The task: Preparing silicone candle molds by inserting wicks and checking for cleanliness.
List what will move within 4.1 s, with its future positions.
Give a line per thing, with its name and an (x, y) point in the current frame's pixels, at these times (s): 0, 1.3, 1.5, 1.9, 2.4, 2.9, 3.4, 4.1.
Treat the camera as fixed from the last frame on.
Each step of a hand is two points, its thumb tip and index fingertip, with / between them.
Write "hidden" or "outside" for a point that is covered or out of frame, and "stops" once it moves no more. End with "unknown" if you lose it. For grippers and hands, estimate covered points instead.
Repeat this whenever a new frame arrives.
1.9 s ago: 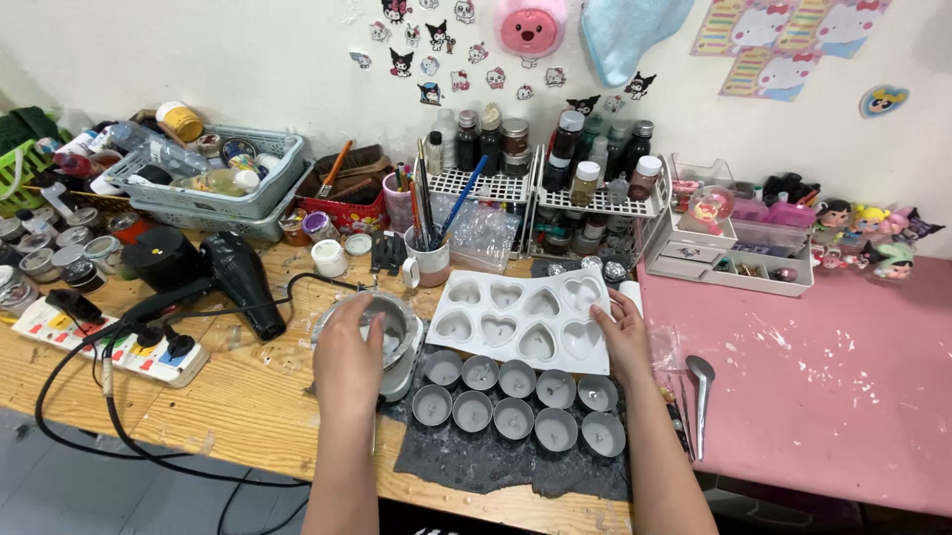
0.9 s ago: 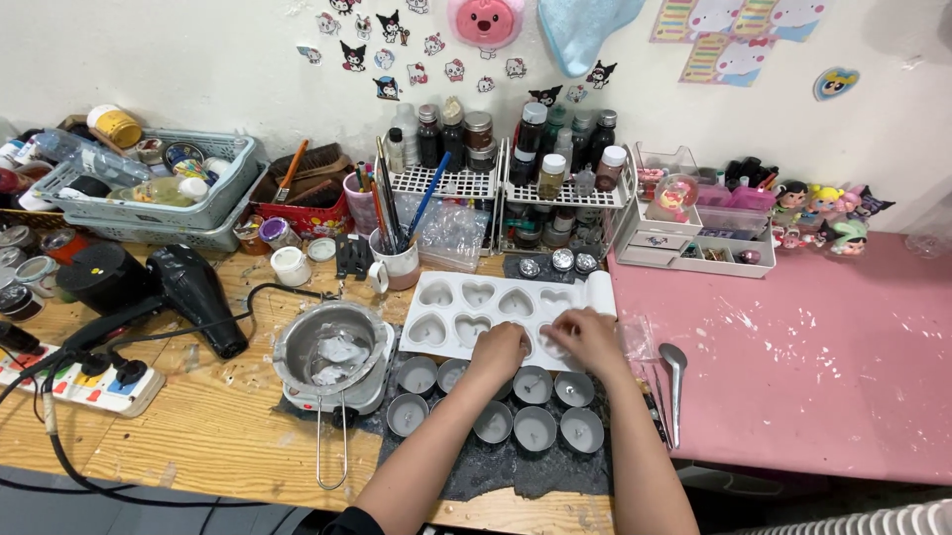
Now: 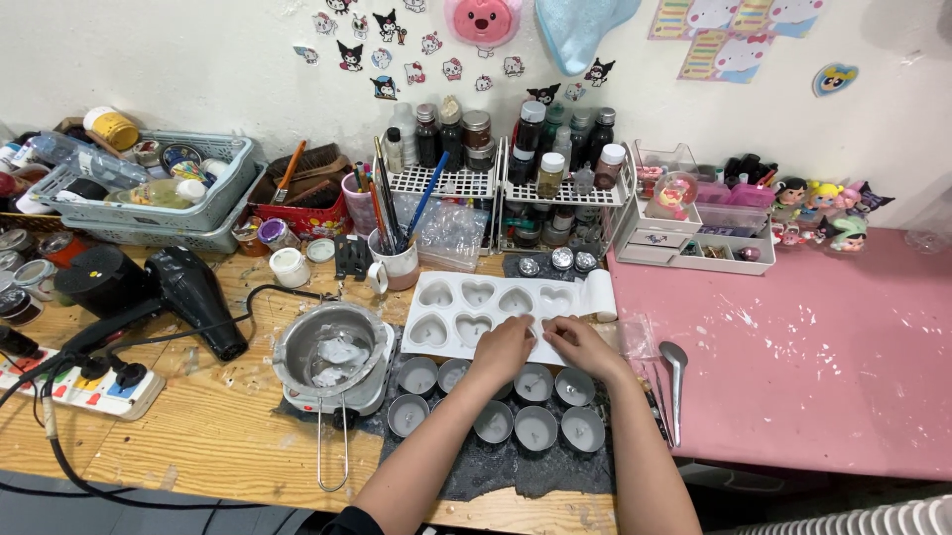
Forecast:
left hand: (534, 342)/(530, 321) (499, 321)/(499, 310) (380, 333)/(385, 315) (372, 353)/(368, 331) (547, 336)/(532, 318) (549, 351)/(540, 312) (552, 350)/(545, 334) (553, 351)/(546, 343)

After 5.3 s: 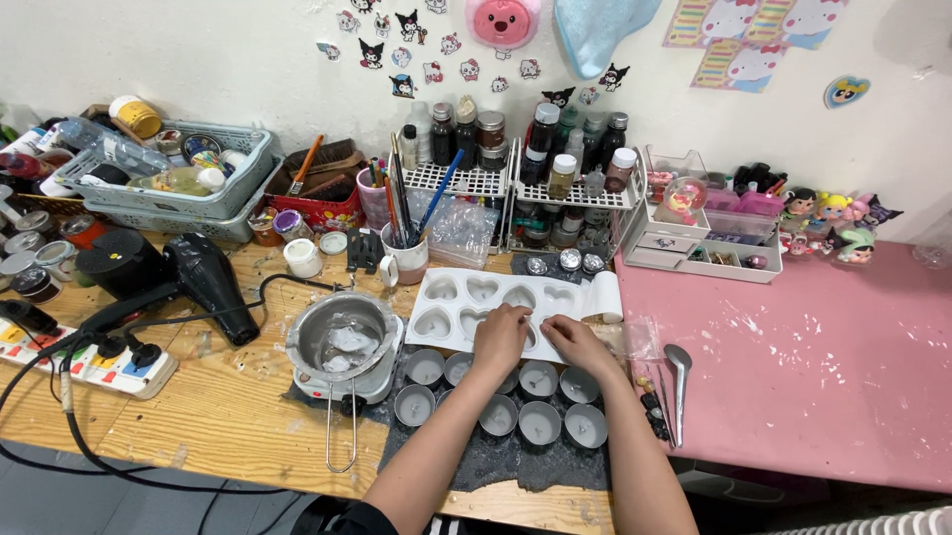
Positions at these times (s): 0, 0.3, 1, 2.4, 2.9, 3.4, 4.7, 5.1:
left hand: (525, 326)/(528, 315) (539, 337)/(542, 322) (528, 332)/(527, 330) (496, 371)/(485, 348) (511, 389)/(483, 346) (513, 392)/(484, 350) (510, 333)/(511, 339) (484, 313)/(494, 323)
right hand: (543, 328)/(541, 331) (545, 331)/(544, 333) (544, 331)/(546, 339) (515, 334)/(511, 323) (474, 320)/(466, 306) (461, 332)/(472, 322) (498, 312)/(498, 318) (488, 310)/(486, 310)

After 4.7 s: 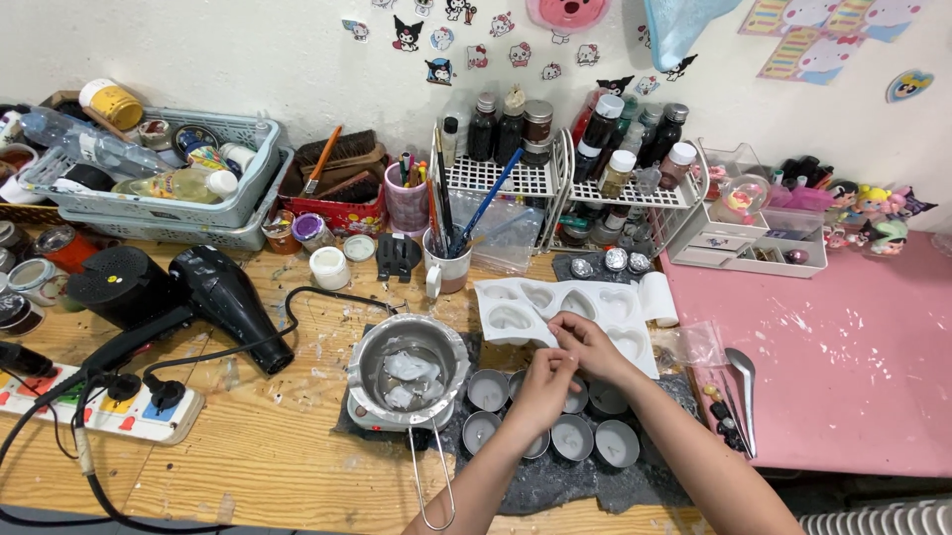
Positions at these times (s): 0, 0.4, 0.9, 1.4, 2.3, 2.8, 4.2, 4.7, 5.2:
white silicone heart mold: (564, 322) (564, 325) (570, 317) (573, 318) (573, 319) (574, 319) (575, 323) (576, 314) (584, 313)
left hand: (573, 357)/(569, 360) (539, 333)/(547, 342) (536, 335)/(551, 340) (539, 335)/(556, 337) (544, 335)/(561, 340) (544, 337)/(561, 339) (548, 334)/(557, 332) (550, 329)/(568, 334) (550, 329)/(572, 336)
right hand: (552, 331)/(551, 337) (551, 334)/(548, 333) (555, 330)/(554, 338) (555, 331)/(551, 333) (560, 341)/(547, 322) (556, 341)/(553, 331) (515, 326)/(508, 316) (609, 327)/(605, 314) (570, 346)/(568, 328)

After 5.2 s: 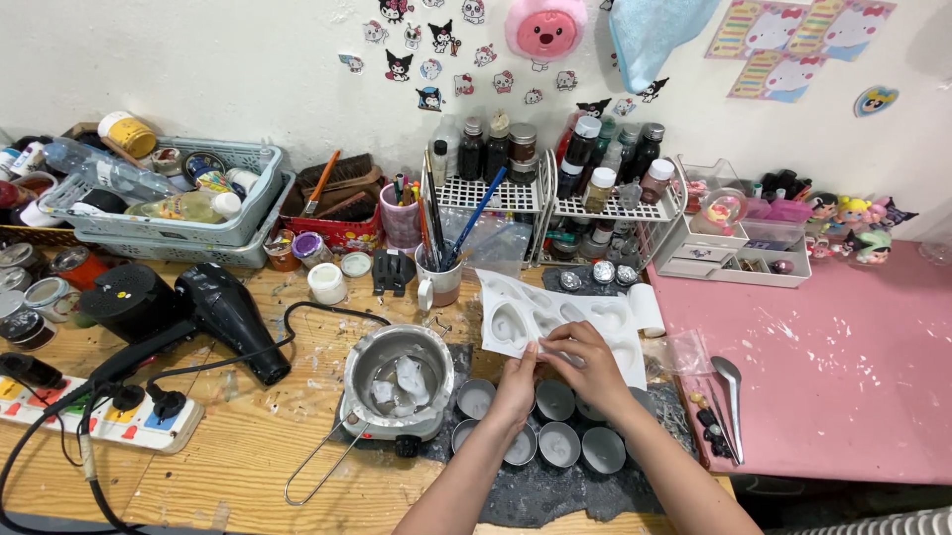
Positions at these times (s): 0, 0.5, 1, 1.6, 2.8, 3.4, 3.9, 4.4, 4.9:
white silicone heart mold: (561, 327) (558, 327) (563, 337) (558, 338) (573, 336) stops
left hand: (530, 344)/(552, 351) (533, 343)/(552, 346) (522, 364)/(510, 349) (542, 361)/(553, 355) (517, 343)/(519, 347) (515, 343)/(516, 347) (511, 341)/(514, 347) (511, 340)/(514, 347) (508, 347)/(512, 351)
right hand: (545, 360)/(542, 342) (552, 350)/(551, 345) (426, 401)/(418, 390) (528, 328)/(534, 312) (549, 321)/(551, 309) (543, 348)/(540, 344) (533, 364)/(522, 345) (548, 355)/(541, 345) (476, 375)/(466, 362)

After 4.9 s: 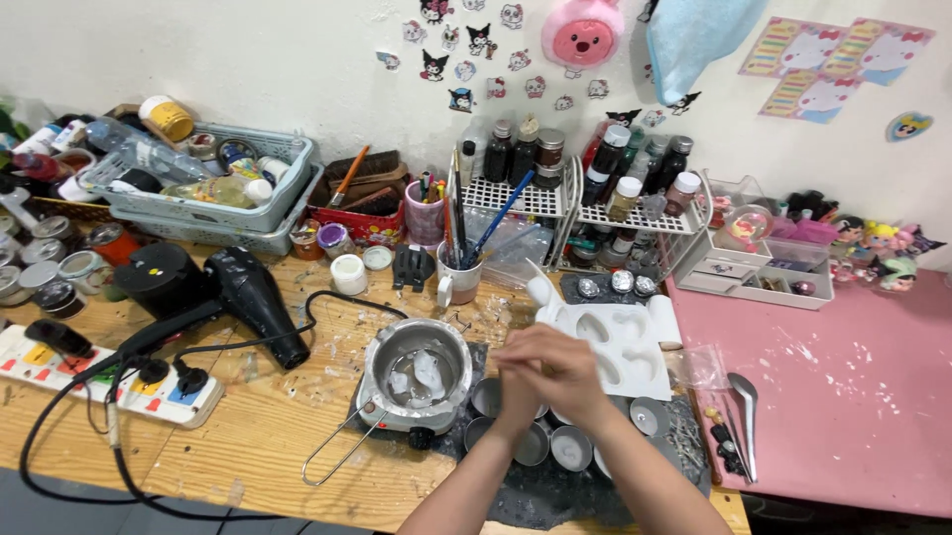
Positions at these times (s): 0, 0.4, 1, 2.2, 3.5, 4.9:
white silicone heart mold: (599, 340) (597, 343) (599, 339) (602, 340) (583, 347) (579, 334)
left hand: (535, 342)/(538, 346) (534, 345)/(541, 345) (542, 342)/(543, 348) (552, 346)/(551, 351) (537, 354)/(532, 344) (566, 376)/(566, 349)
right hand: (509, 364)/(502, 350) (519, 344)/(513, 329) (557, 343)/(562, 319) (556, 338)/(559, 328) (433, 387)/(437, 379) (654, 354)/(663, 348)

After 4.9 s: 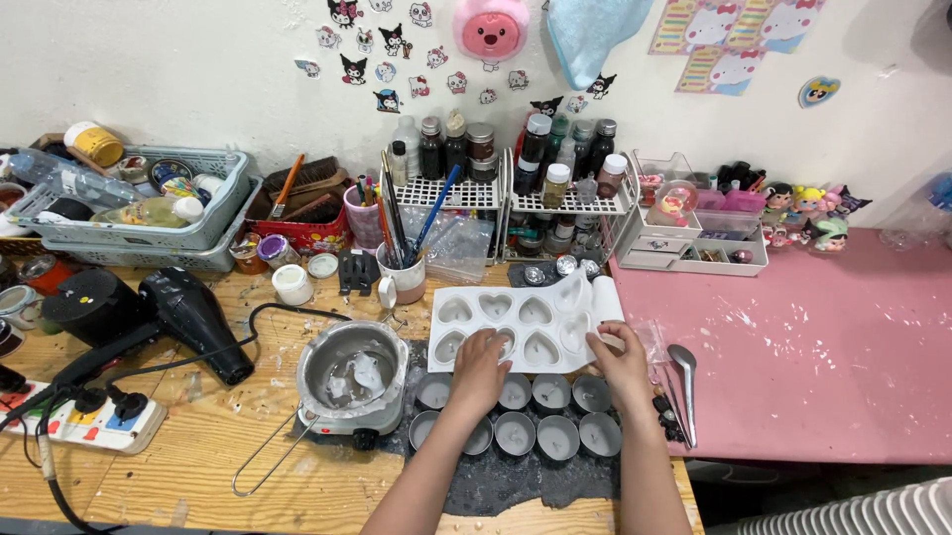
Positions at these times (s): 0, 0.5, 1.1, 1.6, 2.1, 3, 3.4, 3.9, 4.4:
left hand: (508, 368)/(506, 341) (511, 368)/(512, 342) (514, 356)/(514, 330) (516, 352)/(520, 328) (522, 351)/(519, 337) (522, 348)/(522, 334) (523, 347)/(523, 340) (445, 341)/(442, 334) (484, 358)/(479, 341)
right hand: (589, 338)/(599, 331) (567, 348)/(583, 324) (538, 345)/(558, 321) (549, 343)/(540, 337) (550, 344)/(547, 335) (555, 347)/(542, 344) stops

